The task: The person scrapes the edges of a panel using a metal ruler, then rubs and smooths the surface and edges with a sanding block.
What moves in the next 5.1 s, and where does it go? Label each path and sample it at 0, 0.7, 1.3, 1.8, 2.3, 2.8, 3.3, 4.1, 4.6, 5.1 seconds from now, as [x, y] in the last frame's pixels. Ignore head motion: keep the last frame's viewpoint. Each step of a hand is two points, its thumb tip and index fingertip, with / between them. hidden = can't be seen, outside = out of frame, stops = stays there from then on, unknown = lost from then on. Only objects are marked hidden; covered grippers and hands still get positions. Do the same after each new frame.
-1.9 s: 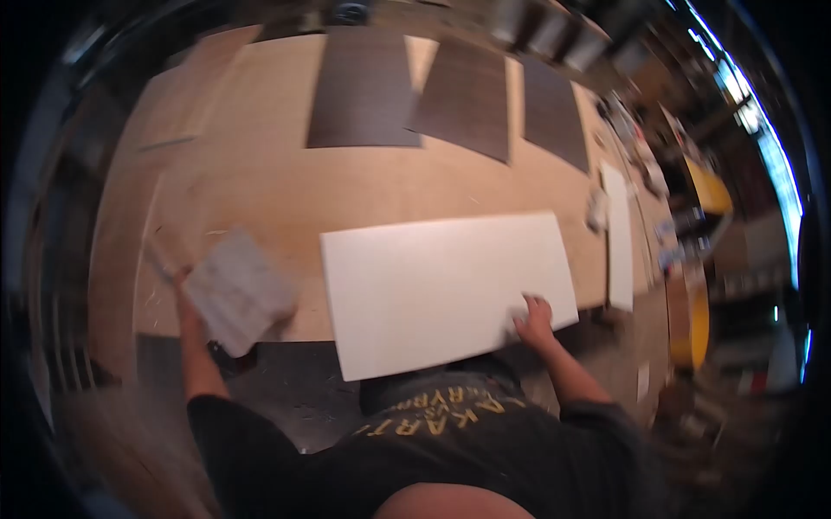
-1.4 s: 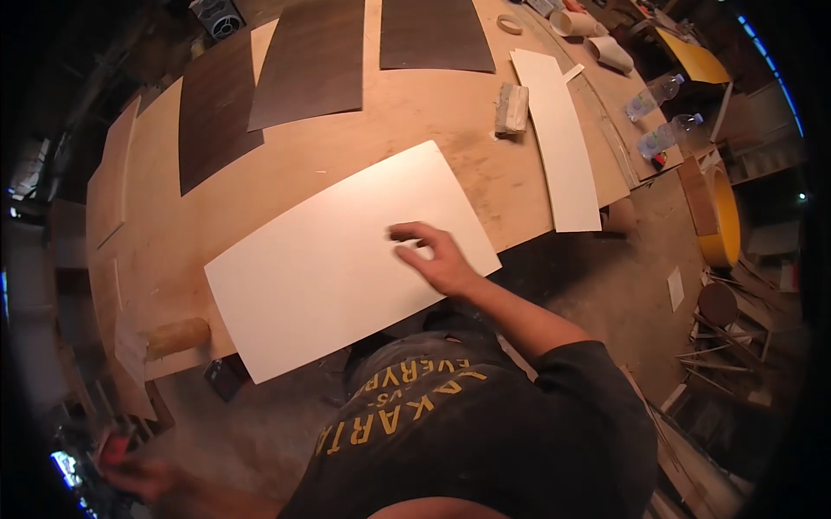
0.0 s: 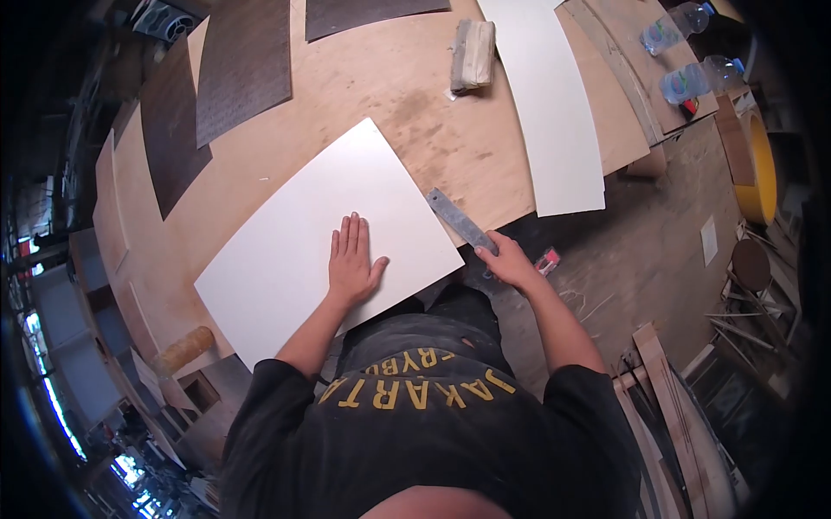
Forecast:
metal try square ruler with red handle: [480, 241] [489, 257] [485, 268] [481, 275] [490, 285] [476, 275] [511, 265] [483, 277] [474, 277] [476, 279]
right hand: [477, 251]/[481, 243] [487, 260]/[494, 267] [454, 247]/[462, 254] [479, 280]/[488, 273] [523, 270]/[510, 273] [500, 242]/[489, 254] [549, 234]/[545, 249] [499, 238]/[493, 253] [495, 241]/[487, 253] [508, 256]/[500, 265]

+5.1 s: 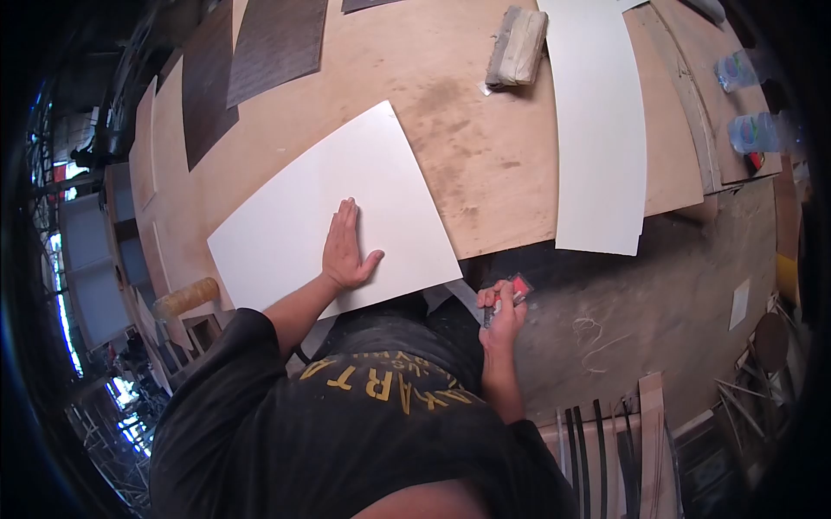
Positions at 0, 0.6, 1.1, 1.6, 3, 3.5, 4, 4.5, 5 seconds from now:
large white panel: [338, 221] [328, 228] [310, 238] [316, 237] hidden [321, 230] [323, 225] stops
metal try square ruler with red handle: [471, 300] [540, 265] [531, 295] [531, 312] [510, 308] [497, 288] [461, 288] [467, 286] [470, 289]
left hand: [378, 253]/[353, 206] [418, 258]/[397, 209] [425, 253]/[386, 207] [384, 253]/[368, 208] unknown
right hand: [513, 283]/[502, 290] [611, 308]/[591, 313] [600, 305]/[586, 312] [593, 308]/[581, 319] [564, 290]/[553, 301] [530, 251]/[523, 265] [484, 248]/[475, 261] [496, 252]/[485, 264] [507, 263]/[494, 273]

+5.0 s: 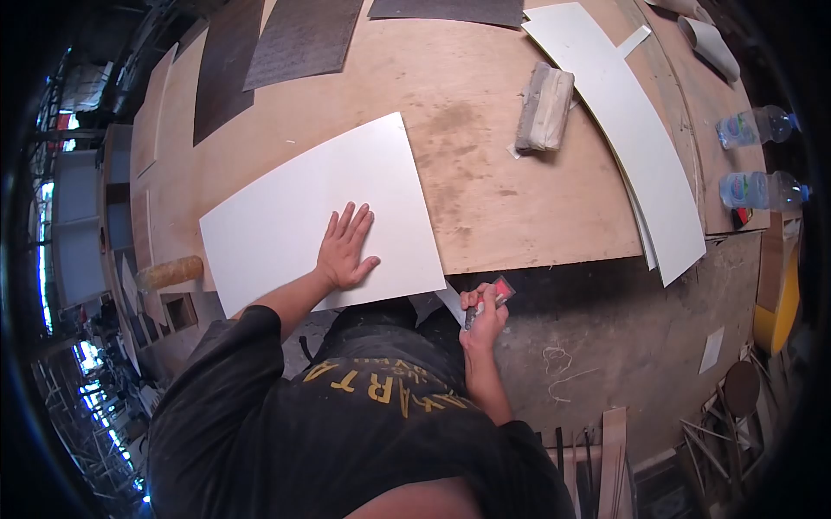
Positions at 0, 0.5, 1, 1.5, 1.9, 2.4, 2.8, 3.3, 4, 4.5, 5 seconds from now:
metal try square ruler with red handle: [454, 304] [561, 271] [515, 329] [509, 349] [498, 354] [498, 351] [480, 337] [477, 327] [462, 311] [440, 299] [447, 297]
left hand: [375, 261]/[366, 213] [376, 265]/[368, 219] [381, 255]/[366, 206] [391, 257]/[369, 211] [395, 273]/[386, 224] [380, 263]/[371, 216] [394, 275]/[398, 226] [395, 272]/[387, 221] [363, 246]/[359, 205] stops
right hand: [492, 283]/[479, 291] [584, 314]/[572, 318] [575, 344]/[561, 350] [568, 356]/[554, 363] [558, 358]/[544, 364] [559, 357]/[546, 362] [534, 334]/[521, 342] [532, 321]/[519, 330] [504, 294]/[494, 304] [469, 270]/[459, 279] [482, 269]/[468, 278]

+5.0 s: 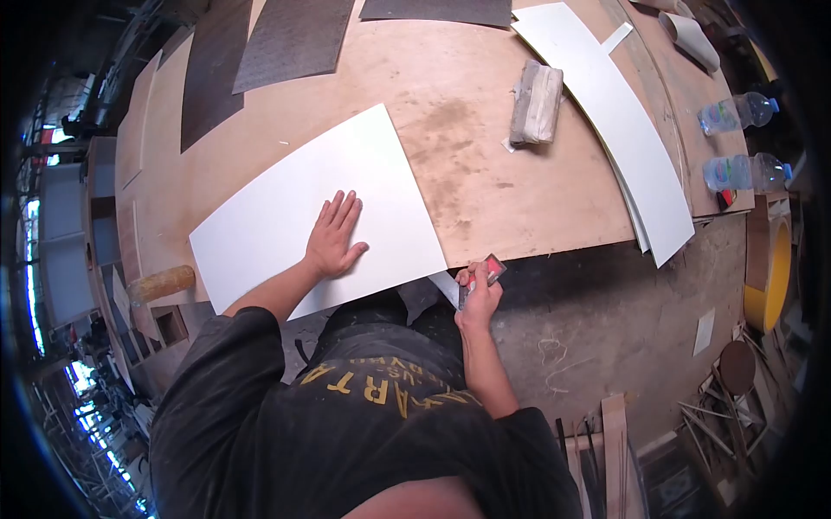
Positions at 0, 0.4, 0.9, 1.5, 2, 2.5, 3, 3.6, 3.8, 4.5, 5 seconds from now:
large white panel: [322, 218] [322, 218] [316, 225] [316, 228] [316, 233] [307, 233] [306, 232] [304, 233] [304, 231] [307, 235] [310, 238]
metal try square ruler with red handle: [451, 289] [529, 240] [512, 260] [511, 266] [496, 201] [481, 176] [481, 176] [481, 176] [481, 176] [481, 176] [494, 188]
left hand: [365, 245]/[357, 201] [364, 245]/[358, 199] [378, 242]/[357, 197] [405, 243]/[374, 201] [382, 264]/[355, 224] [418, 257]/[407, 213] [389, 275]/[375, 230] [393, 259]/[378, 215] [387, 262]/[374, 219] [383, 262]/[374, 230] [385, 279]/[373, 231]
right hand: [484, 260]/[471, 270] [587, 270]/[569, 278] [572, 278]/[554, 285] [569, 287]/[552, 293] [544, 223]/[531, 222] [444, 242]/[454, 212] [421, 254]/[430, 222] [420, 254]/[432, 222] [421, 254]/[431, 222] [446, 223]/[461, 196] [489, 223]/[499, 199]

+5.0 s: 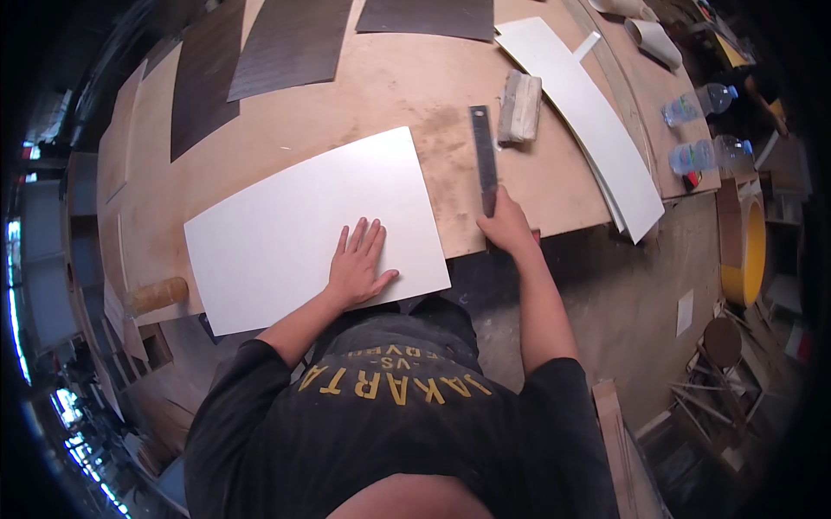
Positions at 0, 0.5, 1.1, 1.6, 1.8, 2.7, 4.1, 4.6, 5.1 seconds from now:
large white panel: [319, 235] [334, 231] [334, 230] [334, 230] [335, 229] [336, 227] [333, 226] [323, 225] [320, 226]
metal try square ruler with red handle: [488, 182] [474, 330] [482, 329] [465, 321] [459, 309] [443, 329] [449, 317] [437, 310] [443, 294]
left hand: [393, 270]/[379, 226] [381, 258]/[382, 215] unknown
right hand: [485, 213]/[492, 192] [470, 345]/[474, 353] [477, 340]/[481, 349] [464, 330]/[459, 340] [454, 318]/[449, 317] [440, 332]/[444, 342] [442, 314]/[443, 325] [433, 310]/[437, 319] [437, 294]/[452, 300]

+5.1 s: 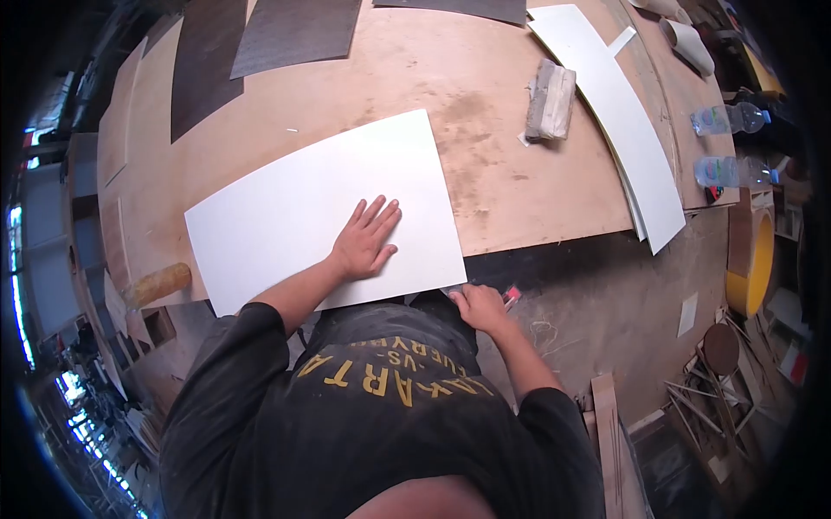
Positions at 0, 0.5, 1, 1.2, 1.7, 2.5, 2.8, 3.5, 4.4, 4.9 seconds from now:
metal try square ruler with red handle: [457, 293] [458, 297] [465, 293] [479, 273] [478, 260] [475, 259] [472, 274] [473, 270] [478, 256] [472, 259]
right hand: [451, 293]/[465, 298] [440, 293]/[456, 300] [455, 297]/[472, 293] [470, 282]/[486, 271] [481, 272]/[481, 247] [479, 272]/[480, 245] [470, 286]/[474, 261] [474, 283]/[478, 257] [483, 270]/[484, 244] [470, 271]/[473, 246]

